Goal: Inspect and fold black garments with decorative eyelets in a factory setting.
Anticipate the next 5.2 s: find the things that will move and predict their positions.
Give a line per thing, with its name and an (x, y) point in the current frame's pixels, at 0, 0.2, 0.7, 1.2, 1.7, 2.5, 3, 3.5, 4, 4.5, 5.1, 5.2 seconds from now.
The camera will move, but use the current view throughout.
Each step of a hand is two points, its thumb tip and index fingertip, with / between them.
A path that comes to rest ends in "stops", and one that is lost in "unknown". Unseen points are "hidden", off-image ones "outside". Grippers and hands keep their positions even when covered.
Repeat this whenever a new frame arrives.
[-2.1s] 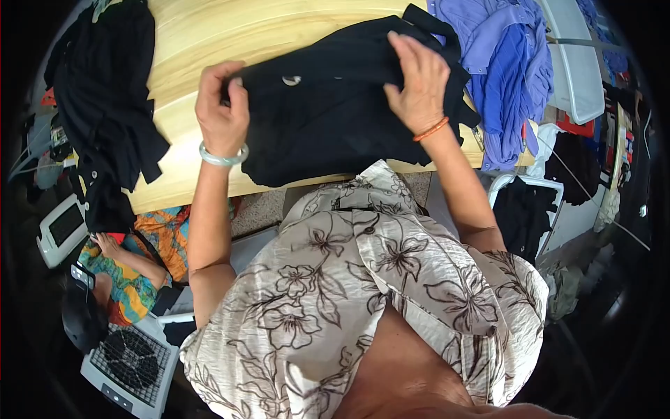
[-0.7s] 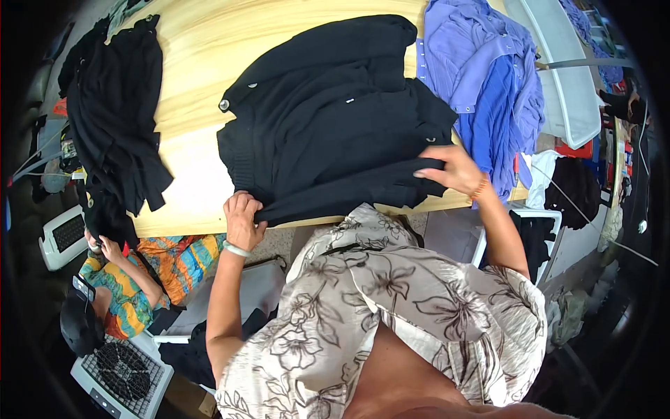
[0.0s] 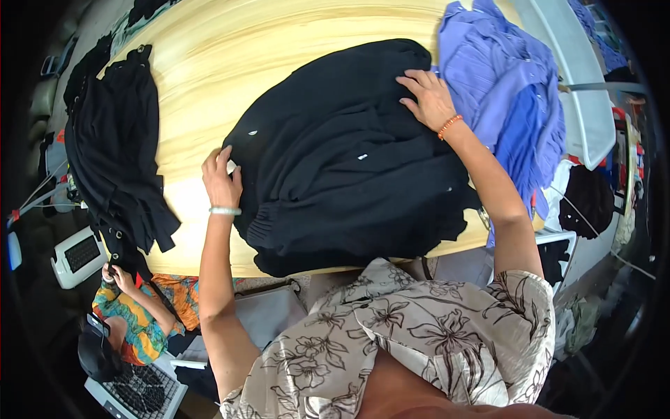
black cardigan with large buttons: (343, 152) (336, 148) (334, 138) (321, 156) (359, 169) (351, 185) (330, 181) (342, 176) (354, 176) (360, 167) (361, 162) (359, 162)
left hand: (235, 168)/(229, 147) (228, 155)/(231, 138) (226, 140)/(222, 134) (232, 170)/(228, 160) (267, 211)/(263, 192) (287, 223)/(285, 218) (291, 221)/(287, 221) (275, 183)/(274, 175) (282, 205)/(283, 202) (284, 218)/(286, 202) (279, 203)/(283, 196) (280, 202)/(283, 196)
right hand: (407, 97)/(403, 81) (397, 82)/(388, 71) (325, 77)/(320, 53) (355, 78)/(337, 65) (454, 146)/(455, 122) (479, 155)/(482, 147) (296, 228)/(303, 220) (298, 230)/(300, 221) (294, 223)/(294, 208) (294, 220)/(295, 205) stops

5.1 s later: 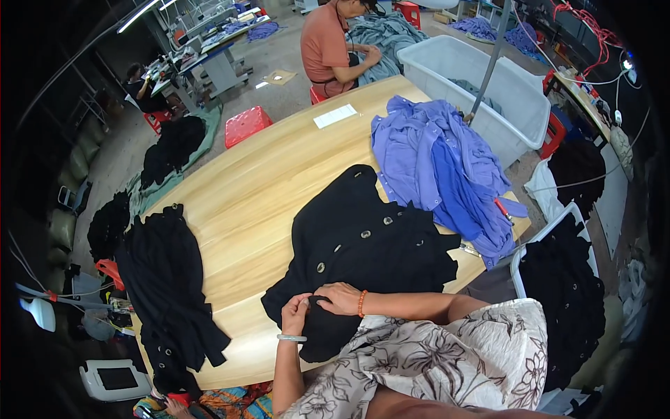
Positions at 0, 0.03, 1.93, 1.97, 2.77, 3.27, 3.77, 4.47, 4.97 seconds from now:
black cardigan with large buttons: (356, 255) (355, 254) (353, 258) (353, 257) (358, 249) (369, 252) (371, 261) (363, 256) (366, 254)
left hand: (308, 302)/(310, 297) (309, 302)/(310, 297) (302, 303)/(302, 303) (301, 302)/(301, 300) (333, 281)/(334, 279) (323, 289)/(328, 280) (331, 293)/(335, 291) (349, 278)/(350, 270) (353, 279)/(353, 277)
right hand: (321, 302)/(318, 296) (321, 302)/(319, 296) (345, 297)/(348, 294) (348, 292)/(351, 290) (345, 288)/(342, 277) (342, 287)/(338, 284) (350, 301)/(344, 297) (368, 290)/(366, 285) (364, 287)/(360, 274)

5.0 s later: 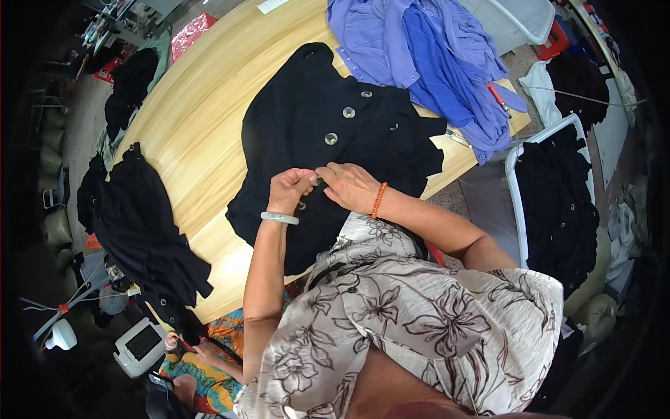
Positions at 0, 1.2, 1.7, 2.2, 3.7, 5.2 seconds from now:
black cardigan with large buttons: (327, 147) (331, 152) (313, 143) (317, 143) (333, 147) (325, 151)
left hand: (315, 178)/(315, 175) (318, 178)/(310, 169) (343, 154)/(341, 152) (353, 163)/(351, 157) (356, 145)/(350, 136) (367, 148)/(366, 140)
right hand: (329, 187)/(322, 172) (361, 167)/(362, 162) (356, 167)/(356, 162) (361, 166)/(354, 152) (384, 149)/(381, 145) (382, 143)/(372, 137)

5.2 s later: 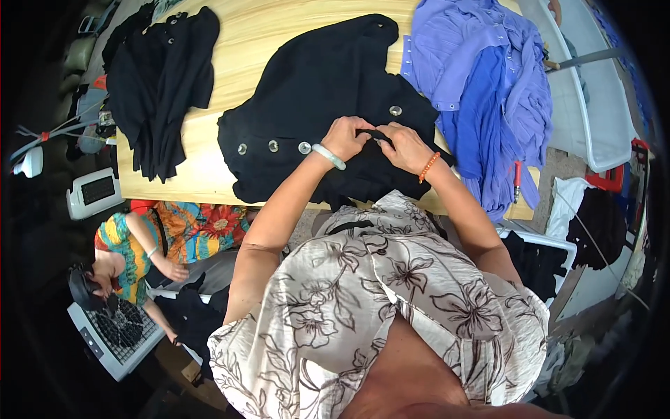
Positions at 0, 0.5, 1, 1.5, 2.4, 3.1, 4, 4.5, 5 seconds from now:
black cardigan with large buttons: (330, 115) (350, 109) (366, 112) (370, 116) (306, 133) (296, 138) (173, 300) (547, 337) (530, 330)
left hand: (368, 137)/(372, 129) (364, 135)/(366, 132) (390, 121)/(393, 110) (397, 125)/(394, 120) (404, 138)/(408, 133) (392, 154)/(391, 141) (277, 255)/(275, 248) (314, 158)/(313, 124) (313, 159)/(310, 128)
right hand: (383, 141)/(380, 130) (383, 146)/(382, 142) (407, 151)/(409, 146) (410, 144)/(412, 137) (420, 148)/(416, 133) (407, 147)/(410, 152) (285, 141)/(284, 123) (526, 294)/(541, 292) (568, 331)/(581, 329)

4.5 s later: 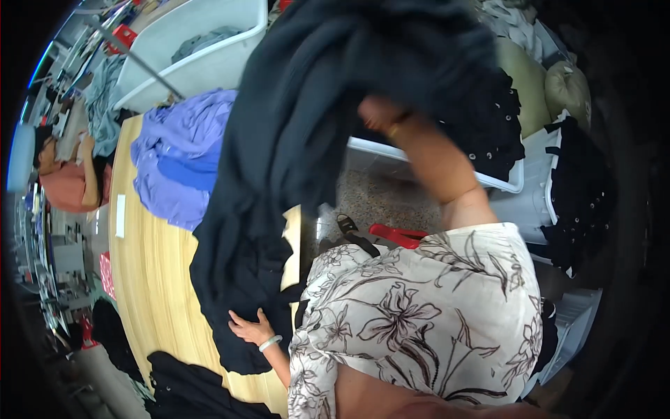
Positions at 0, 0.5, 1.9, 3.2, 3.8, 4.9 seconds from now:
black cardigan with large buttons: (325, 84) (460, 70) (318, 132) stops
black cardigan with large buttons: (249, 309) (249, 309) (233, 292) (240, 291) (242, 280) (242, 278)
left hand: (253, 292)/(221, 286) (255, 292)/(227, 288) (218, 330)/(208, 329) (232, 348)/(221, 346) (236, 342)/(223, 334) (285, 339)/(266, 341)
right hand: (342, 107)/(342, 86) (458, 18)/(454, 2) (174, 220)/(170, 229) (204, 279)/(196, 268) (166, 241)/(166, 237) (258, 221)/(247, 213)

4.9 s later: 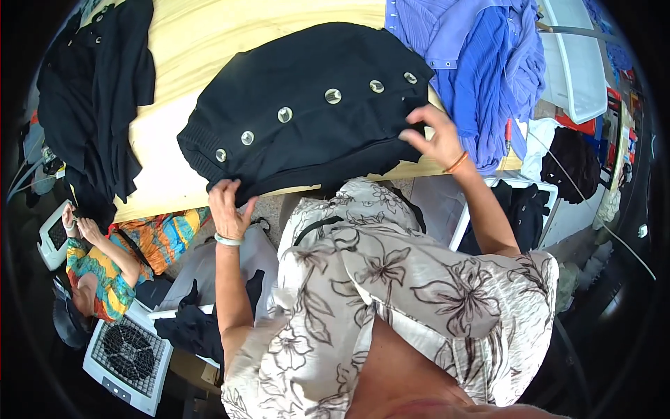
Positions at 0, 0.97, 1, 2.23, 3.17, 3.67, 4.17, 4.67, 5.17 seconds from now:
black cardigan with large buttons: (309, 115) (300, 112) (299, 112) (299, 116) (303, 113) (294, 112) (291, 111) (296, 116) (300, 112)
left hand: (253, 197)/(238, 179) (239, 172)/(234, 168) (239, 172)/(234, 168) (235, 147)/(236, 145) (230, 155)/(232, 152) (229, 150)/(230, 145) (274, 132)/(272, 126) (267, 132)/(267, 129) (262, 137)/(265, 134)
right hand: (405, 134)/(412, 118) (319, 143)/(307, 131) (297, 160)/(284, 149) (240, 166)/(241, 152) (250, 164)/(248, 155) (265, 160)/(266, 151) (278, 156)/(279, 149) (278, 155)/(272, 147) (268, 157)/(270, 141)

